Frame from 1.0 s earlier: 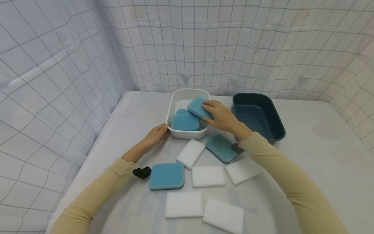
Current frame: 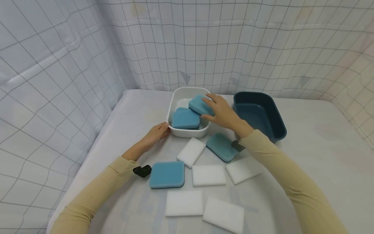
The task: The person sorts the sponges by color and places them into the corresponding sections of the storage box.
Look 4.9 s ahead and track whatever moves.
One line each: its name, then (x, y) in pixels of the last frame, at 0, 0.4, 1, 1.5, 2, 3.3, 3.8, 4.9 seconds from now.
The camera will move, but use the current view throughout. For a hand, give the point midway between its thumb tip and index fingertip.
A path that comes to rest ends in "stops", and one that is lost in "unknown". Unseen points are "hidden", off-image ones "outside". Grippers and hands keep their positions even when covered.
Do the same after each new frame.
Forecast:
blue sponge with dark scouring side: (202, 106) (210, 110) stops
teal green sponge: (222, 148) (222, 148) (222, 148) (222, 148) (222, 148) (223, 147) (222, 147) (224, 128)
right hand: (197, 108) (202, 111) (210, 118) (214, 124) (216, 133) (214, 148) (214, 148) (218, 129)

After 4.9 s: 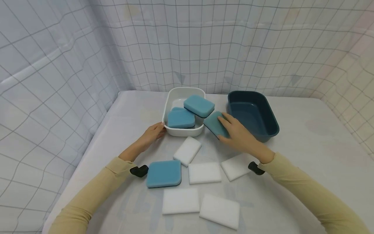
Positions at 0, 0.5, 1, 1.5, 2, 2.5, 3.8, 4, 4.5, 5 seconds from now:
teal green sponge: (217, 125) (206, 116) (194, 109) (191, 109) (190, 115) stops
right hand: (212, 126) (202, 116) (190, 111) (186, 114) (191, 114) (196, 118) (197, 143) (193, 148) (179, 162) (168, 173)

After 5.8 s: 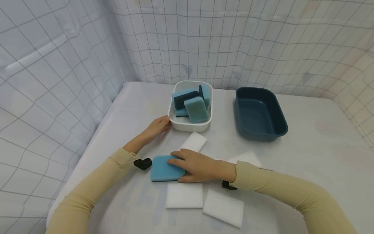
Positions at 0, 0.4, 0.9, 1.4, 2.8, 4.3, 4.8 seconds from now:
blue sponge with dark scouring side: (168, 168) (170, 165) (171, 165) (174, 164) (184, 134) (191, 110) (191, 117)
right hand: (167, 171) (170, 168) (172, 167) (174, 166) (185, 137) (189, 115) (189, 116)

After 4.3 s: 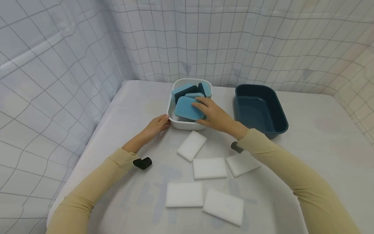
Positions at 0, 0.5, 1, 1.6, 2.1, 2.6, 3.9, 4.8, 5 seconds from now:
blue sponge with dark scouring side: (191, 109) (191, 115) stops
white rectangular sponge: (185, 194) (185, 194) (185, 194) (185, 194) (185, 194) (185, 194) (185, 194) (185, 190) (189, 183)
left hand: (164, 115) (164, 116) (164, 116) (161, 126) (166, 137) (179, 157) (185, 191) (181, 188) (184, 182)
right hand: (189, 114) (189, 115) (189, 117) (191, 122) (200, 123) (234, 119) (280, 118) (276, 120) (276, 120)

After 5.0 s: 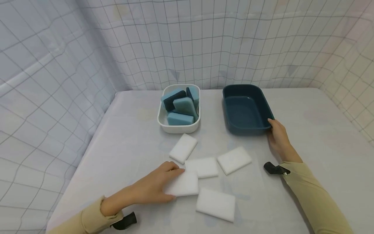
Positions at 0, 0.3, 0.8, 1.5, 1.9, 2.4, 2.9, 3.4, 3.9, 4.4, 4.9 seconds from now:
white rectangular sponge: (181, 184) (188, 171) (198, 153) (208, 140) (212, 137) (220, 130) (228, 125) (235, 120) (242, 117) (249, 112) (252, 112)
left hand: (174, 182) (181, 171) (191, 152) (199, 140) (204, 137) (211, 130) (218, 125) (224, 120) (231, 117) (238, 113) (241, 113)

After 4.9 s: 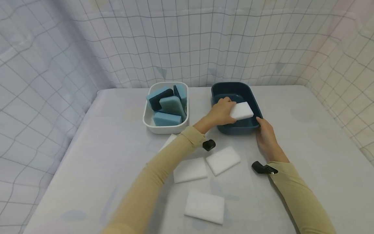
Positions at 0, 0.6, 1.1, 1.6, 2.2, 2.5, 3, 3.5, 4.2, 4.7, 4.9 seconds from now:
white rectangular sponge: (241, 111) (233, 119) stops
left hand: (230, 112) (228, 112) (223, 111) (219, 114) (214, 119) (212, 122) (206, 128) (198, 135) (188, 142) (177, 144) (174, 145)

